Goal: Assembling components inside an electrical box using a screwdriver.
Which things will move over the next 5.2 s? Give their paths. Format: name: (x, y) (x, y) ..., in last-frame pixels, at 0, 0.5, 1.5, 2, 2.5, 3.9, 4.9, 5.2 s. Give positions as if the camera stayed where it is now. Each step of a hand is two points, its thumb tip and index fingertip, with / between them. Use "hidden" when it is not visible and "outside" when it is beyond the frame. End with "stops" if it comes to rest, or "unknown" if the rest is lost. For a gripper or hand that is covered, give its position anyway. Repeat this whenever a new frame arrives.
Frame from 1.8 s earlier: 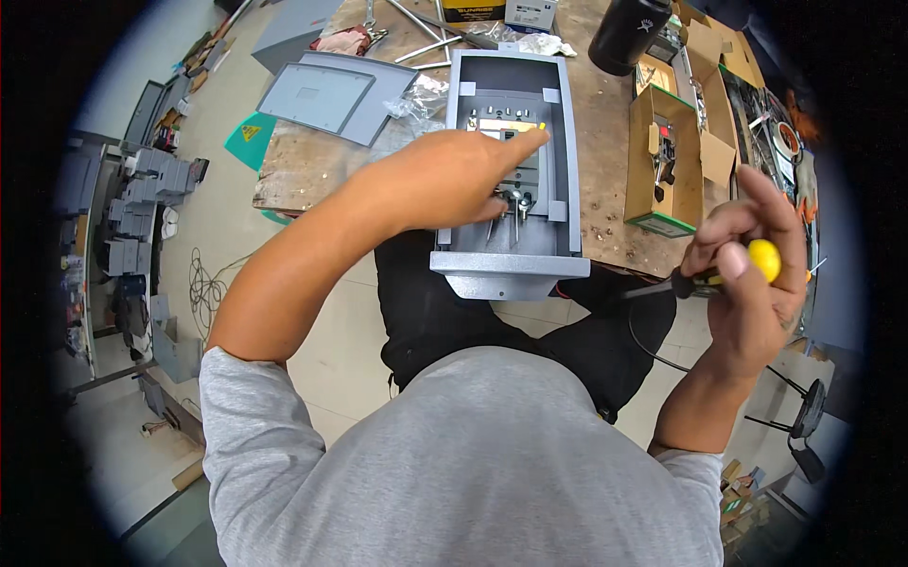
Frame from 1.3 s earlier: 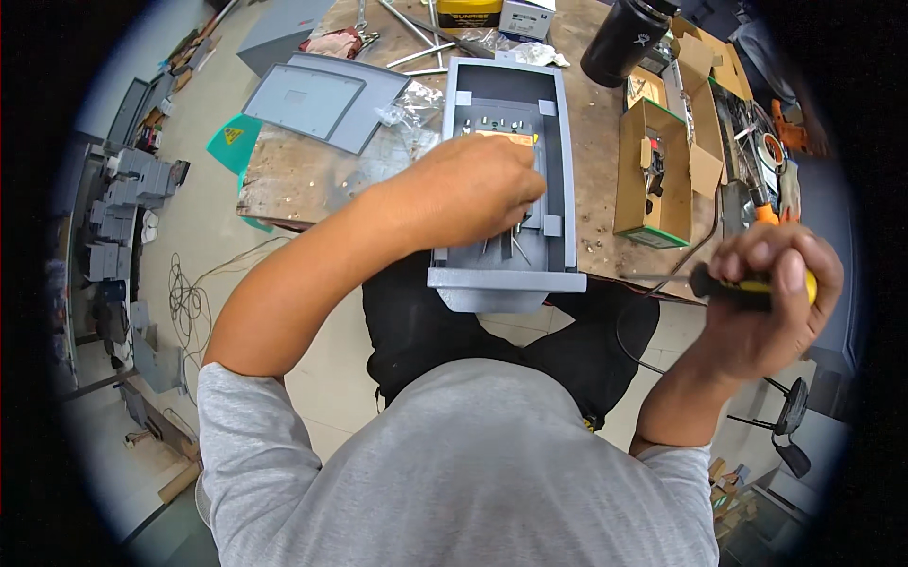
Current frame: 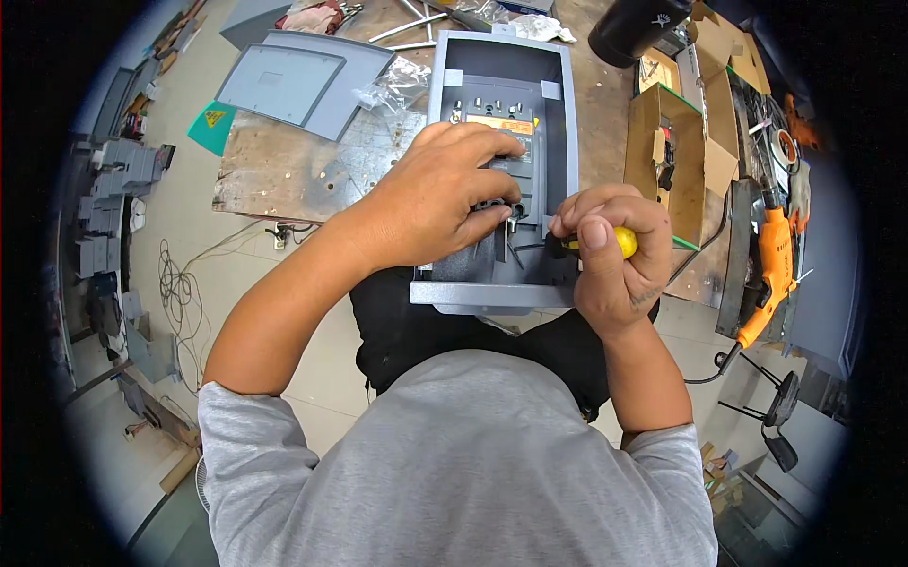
yellow and black screwdriver: (570, 245) (594, 260) (596, 254) (596, 248) (741, 251) (584, 239) (610, 235) (644, 250)
left hand: (499, 211)/(508, 196) (505, 217)/(513, 196) (513, 241)/(527, 217) (513, 235)/(521, 216) (502, 122)/(506, 124) (538, 208)/(536, 197) (526, 249)/(516, 232) (515, 230)/(505, 224)
right hand: (585, 227)/(593, 218) (622, 250)/(632, 233) (624, 246)/(632, 220) (622, 240)/(635, 212) (712, 207)/(730, 183) (578, 217)/(590, 206) (656, 209)/(659, 198) (734, 245)/(731, 224)

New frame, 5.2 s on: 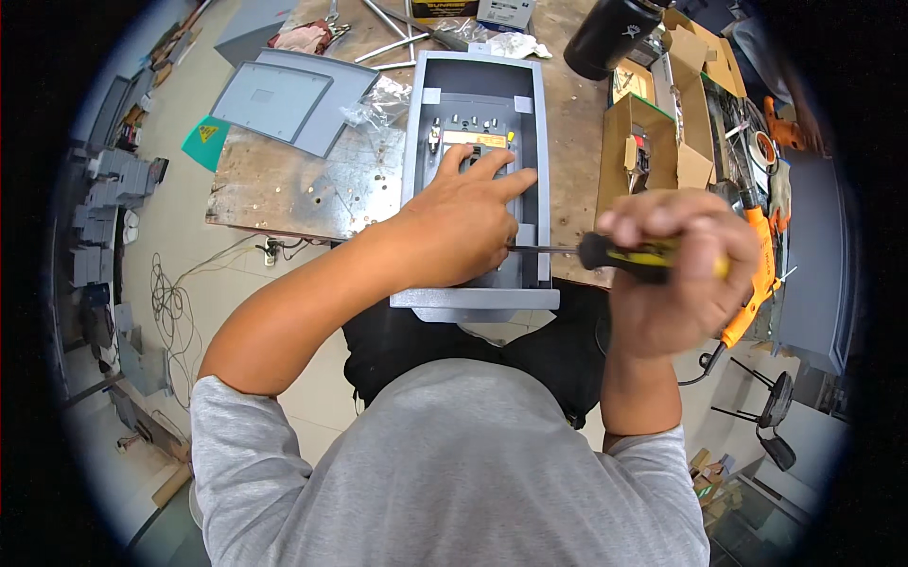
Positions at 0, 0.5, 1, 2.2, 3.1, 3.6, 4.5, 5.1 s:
yellow and black screwdriver: (617, 255) (600, 221) (537, 198) (556, 135) (557, 195) (572, 190) (589, 173) (599, 151)
left hand: (498, 244)/(488, 238) (487, 157)/(503, 166) (474, 188)/(489, 125) (433, 176)/(474, 109) (481, 197)/(519, 105) (487, 196)/(521, 108) (500, 195)/(528, 111) (504, 182)/(520, 128)
right hand: (705, 245)/(701, 225) (549, 204)/(559, 184) (515, 195)/(533, 191) (536, 129)/(541, 109) (576, 177)/(591, 151) (599, 168)/(618, 151) (620, 152)/(642, 133) (627, 118)/(647, 103)

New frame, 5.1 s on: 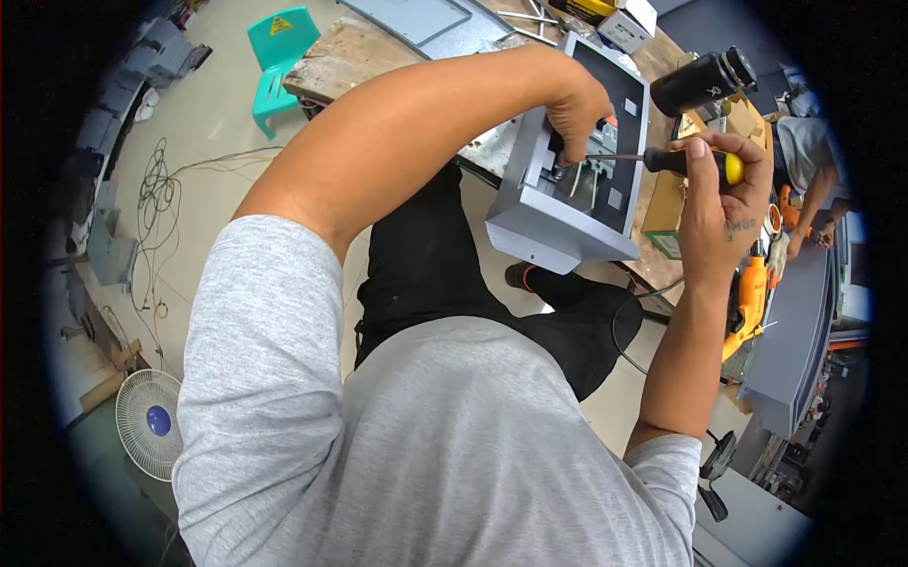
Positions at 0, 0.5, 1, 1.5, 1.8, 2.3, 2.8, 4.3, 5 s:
yellow and black screwdriver: (667, 160) (679, 163) (683, 170) (679, 172) (677, 175) (661, 163) (642, 125) (630, 104) (626, 107)
left hand: (561, 163)/(583, 125) (573, 164)/(582, 129) (579, 161)/(585, 127) (578, 161)/(584, 127) (576, 163)/(584, 129) (562, 168)/(586, 124) (540, 167)/(583, 115) (515, 169)/(563, 121) (518, 172)/(554, 129)
right hand: (699, 143)/(715, 138) (712, 146)/(728, 141) (718, 155)/(733, 150) (714, 160)/(728, 155) (709, 165)/(726, 160) (678, 149)/(696, 135) (635, 108)/(667, 89) (611, 116)/(626, 68) (603, 113)/(626, 67)

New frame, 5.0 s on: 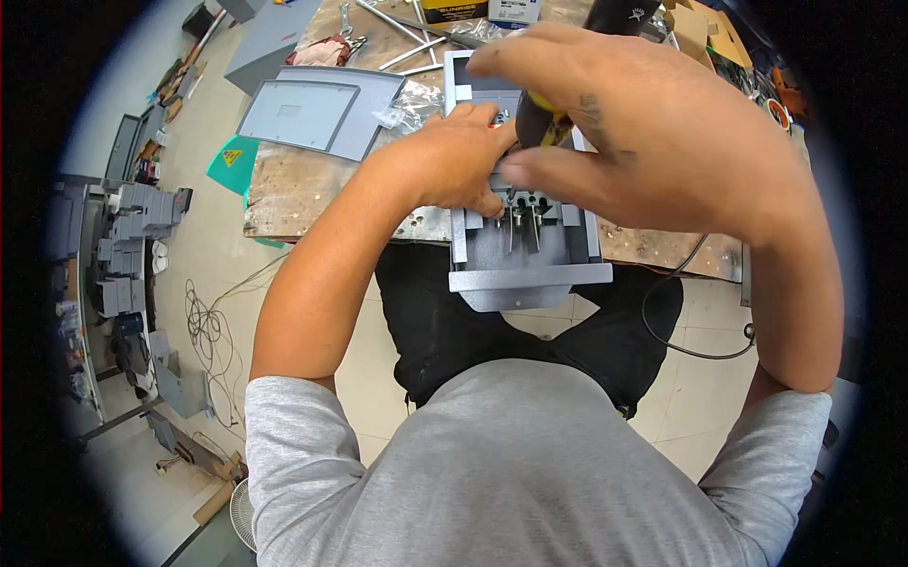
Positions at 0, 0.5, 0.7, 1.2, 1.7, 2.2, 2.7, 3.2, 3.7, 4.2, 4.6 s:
yellow and black screwdriver: (533, 125) (529, 114) (529, 119) (527, 140) (537, 115) (535, 109) (527, 94) (491, 93) (475, 103) (502, 113) (518, 132)
left hand: (495, 210)/(511, 149) (487, 215)/(504, 155) (488, 216)/(505, 154) (494, 213)/(503, 160) (498, 215)/(513, 150) (466, 118)/(492, 67) (472, 198)/(487, 118) (459, 207)/(484, 140) (469, 203)/(495, 150) (476, 201)/(499, 146) (484, 198)/(496, 139)
right hand: (513, 147)/(511, 79) (532, 139)/(535, 91) (516, 133)/(531, 94) (507, 154)/(528, 105) (498, 142)/(556, 104) (527, 123)/(511, 62) (516, 101)/(526, 56) (505, 114)/(509, 80) (512, 129)/(516, 87) (499, 116)/(513, 82) (503, 128)/(523, 92)

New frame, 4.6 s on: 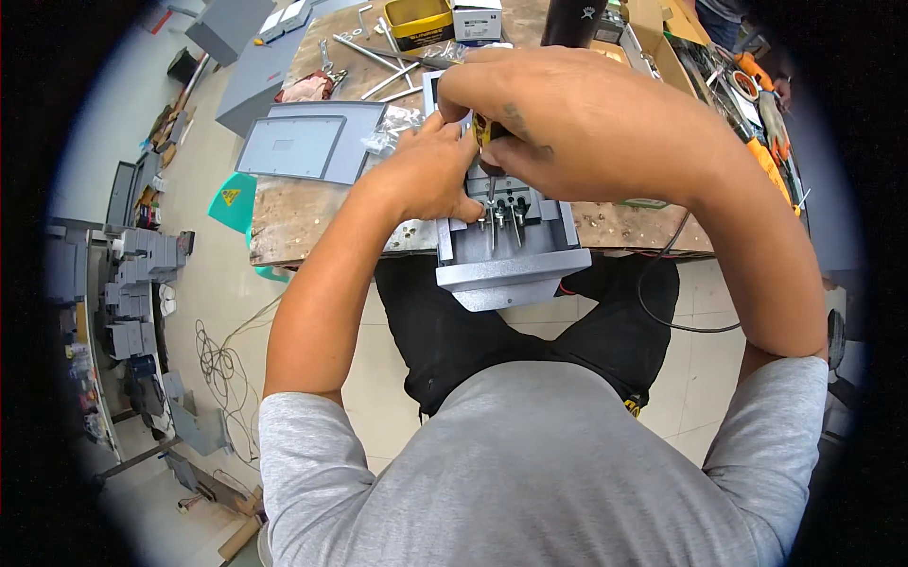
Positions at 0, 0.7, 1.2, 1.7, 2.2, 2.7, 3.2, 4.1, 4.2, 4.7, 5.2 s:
yellow and black screwdriver: (488, 142) (494, 163) (502, 140) (527, 152) (525, 151) (531, 147) (533, 160) (529, 159) (528, 160) (528, 159) (527, 149)
left hand: (473, 212)/(478, 154) (476, 211)/(480, 159) (482, 209)/(482, 144) (492, 212)/(492, 135) stops
right hand: (473, 140)/(487, 105) (474, 131)/(489, 96) (496, 154)/(491, 109) (523, 142)/(513, 93) (514, 157)/(513, 106) (533, 152)/(514, 95) (508, 149)/(514, 94) (516, 152)/(513, 101) (521, 147)/(519, 100) (524, 151)/(508, 97) (532, 147)/(517, 95)

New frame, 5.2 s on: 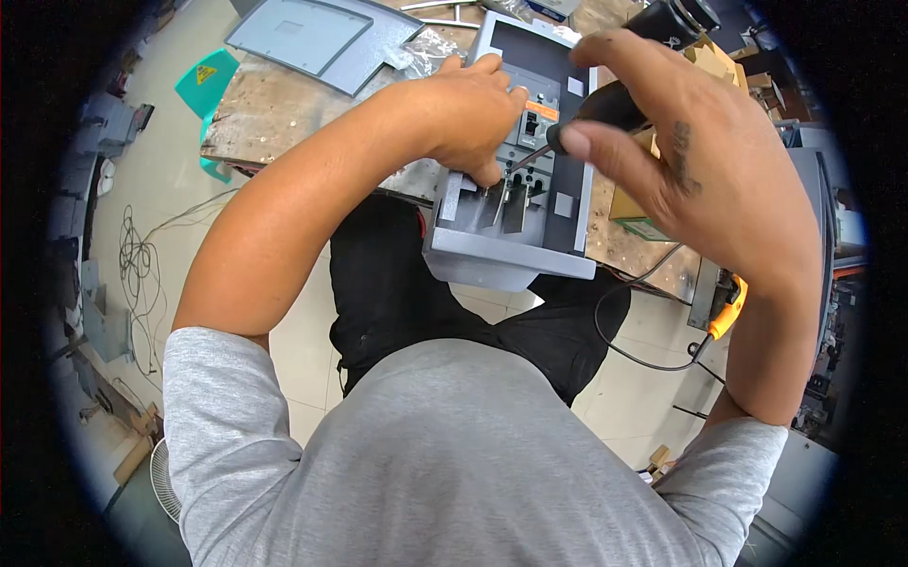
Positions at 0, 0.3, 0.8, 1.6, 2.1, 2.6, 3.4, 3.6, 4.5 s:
yellow and black screwdriver: (579, 125) (578, 126) (585, 129) (561, 122) (570, 120) (561, 133) (583, 117) (575, 113) (668, 179)
gray electrical box with circuit breaker: (521, 155) (521, 155) (521, 155) (521, 155) (521, 155) (521, 155) (521, 155) (521, 155) (501, 140)
left hand: (486, 167)/(507, 97) (488, 166)/(509, 97) (490, 168)/(516, 95) (469, 170)/(506, 100) (471, 166)/(500, 99) (468, 169)/(504, 95) (479, 171)/(510, 100) (475, 167)/(507, 94) (569, 245)/(549, 228)
right hand: (587, 125)/(595, 70) (579, 126)/(592, 73) (583, 135)/(606, 85) (585, 98)/(609, 86) (580, 91)/(588, 80) (580, 96)/(582, 83) (602, 122)/(607, 97) (592, 119)/(602, 95) (654, 150)/(654, 127)

